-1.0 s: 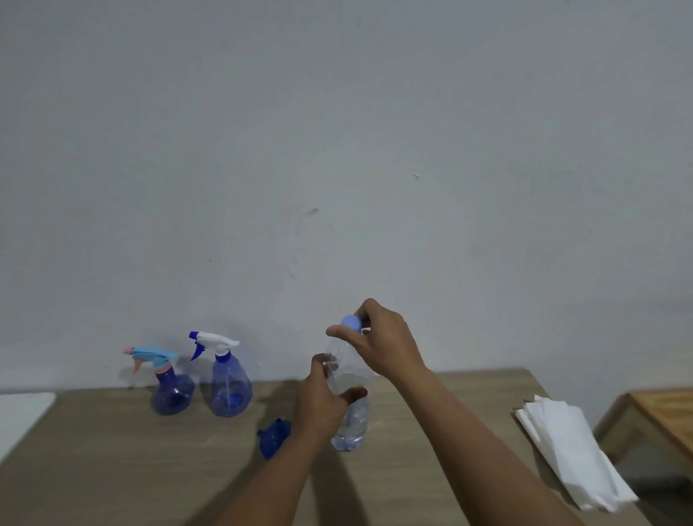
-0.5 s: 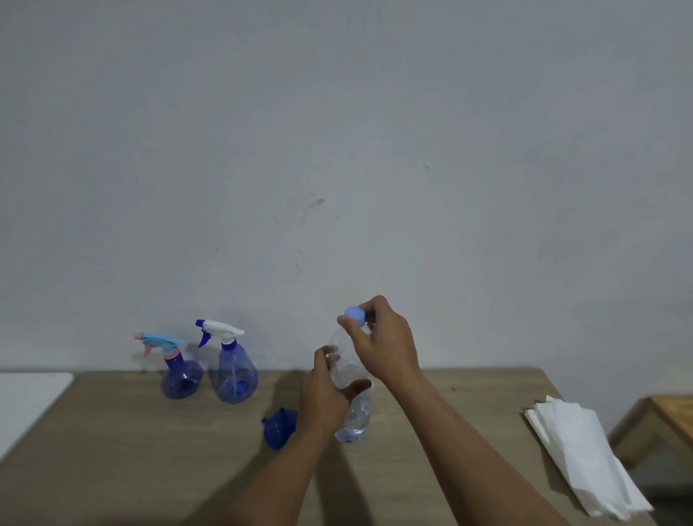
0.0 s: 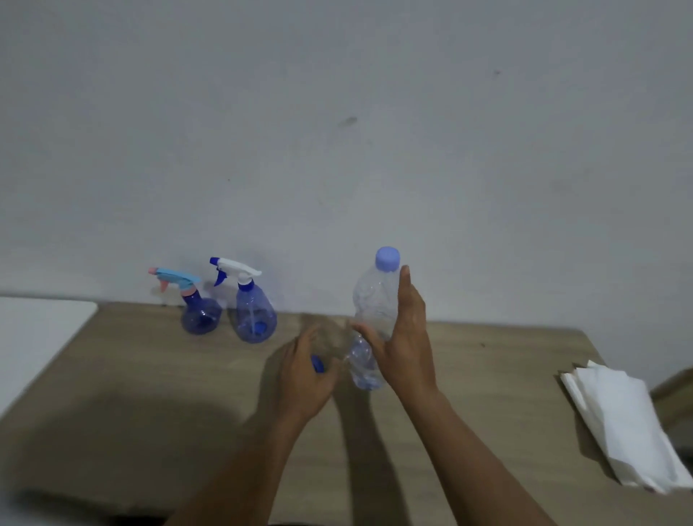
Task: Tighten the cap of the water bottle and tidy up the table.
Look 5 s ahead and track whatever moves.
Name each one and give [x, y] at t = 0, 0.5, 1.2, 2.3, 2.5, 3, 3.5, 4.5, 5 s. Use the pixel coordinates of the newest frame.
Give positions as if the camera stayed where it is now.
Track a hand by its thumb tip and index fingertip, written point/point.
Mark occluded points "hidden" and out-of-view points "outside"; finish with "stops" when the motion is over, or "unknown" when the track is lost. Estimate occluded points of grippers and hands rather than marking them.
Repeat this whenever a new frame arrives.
clear plastic water bottle: [376, 317] [371, 287] [361, 280] stops
light blue bottle cap: [388, 258] [379, 225] [366, 223] stops
small blue funnel: [316, 363] [313, 345] [305, 323] hidden hidden hidden hidden hidden [309, 328]
white paper towel sheet: [631, 425] [631, 425] [631, 425] [624, 413] [623, 417] [623, 427] outside [323, 339] [197, 404]
left hand: [336, 362]/[319, 331] [322, 354]/[308, 334] [314, 342]/[304, 334] [596, 399]/[616, 388] [598, 410]/[620, 406] [645, 381]/[652, 387] outside [282, 334]/[284, 339] [162, 360]/[169, 358]
right hand: [359, 310]/[401, 267] [358, 294]/[398, 246] [351, 294]/[396, 251] [614, 432]/[635, 436] [619, 440]/[625, 438] outside outside [360, 352]/[352, 347] [221, 367]/[217, 368]

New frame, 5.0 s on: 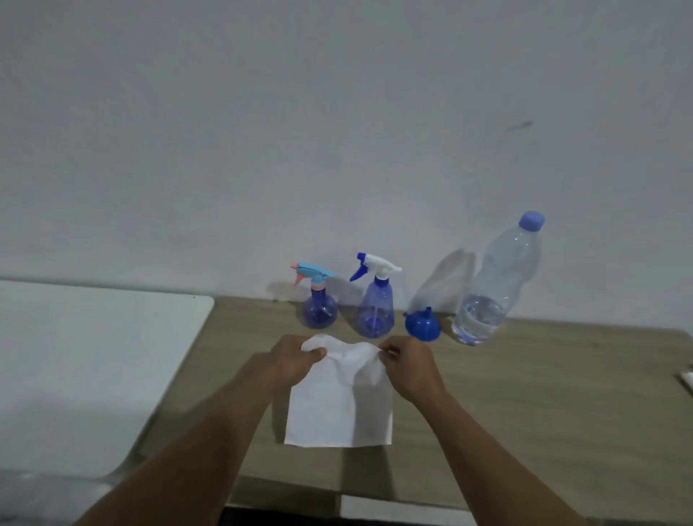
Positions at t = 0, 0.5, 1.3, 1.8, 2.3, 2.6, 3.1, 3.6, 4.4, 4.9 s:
white paper towel sheet: [341, 393] [313, 368] [444, 374] [523, 395] [438, 413] [333, 395] [298, 434] [487, 489] [646, 514] outside
left hand: [324, 348]/[320, 347] [310, 362]/[306, 337] [426, 375]/[415, 345] [497, 394]/[477, 363] [422, 411]/[409, 375] [328, 392]/[320, 361] [290, 427]/[277, 393] [456, 469]/[421, 424] [573, 490]/[552, 447] [686, 491]/outside
right hand: [385, 355]/[378, 356] [323, 364]/[328, 337] [432, 374]/[437, 352] [503, 393]/[502, 376] [433, 408]/[438, 388] [340, 392]/[353, 372] [305, 427]/[313, 401] [461, 466]/[454, 434] [615, 488]/[594, 470] outside

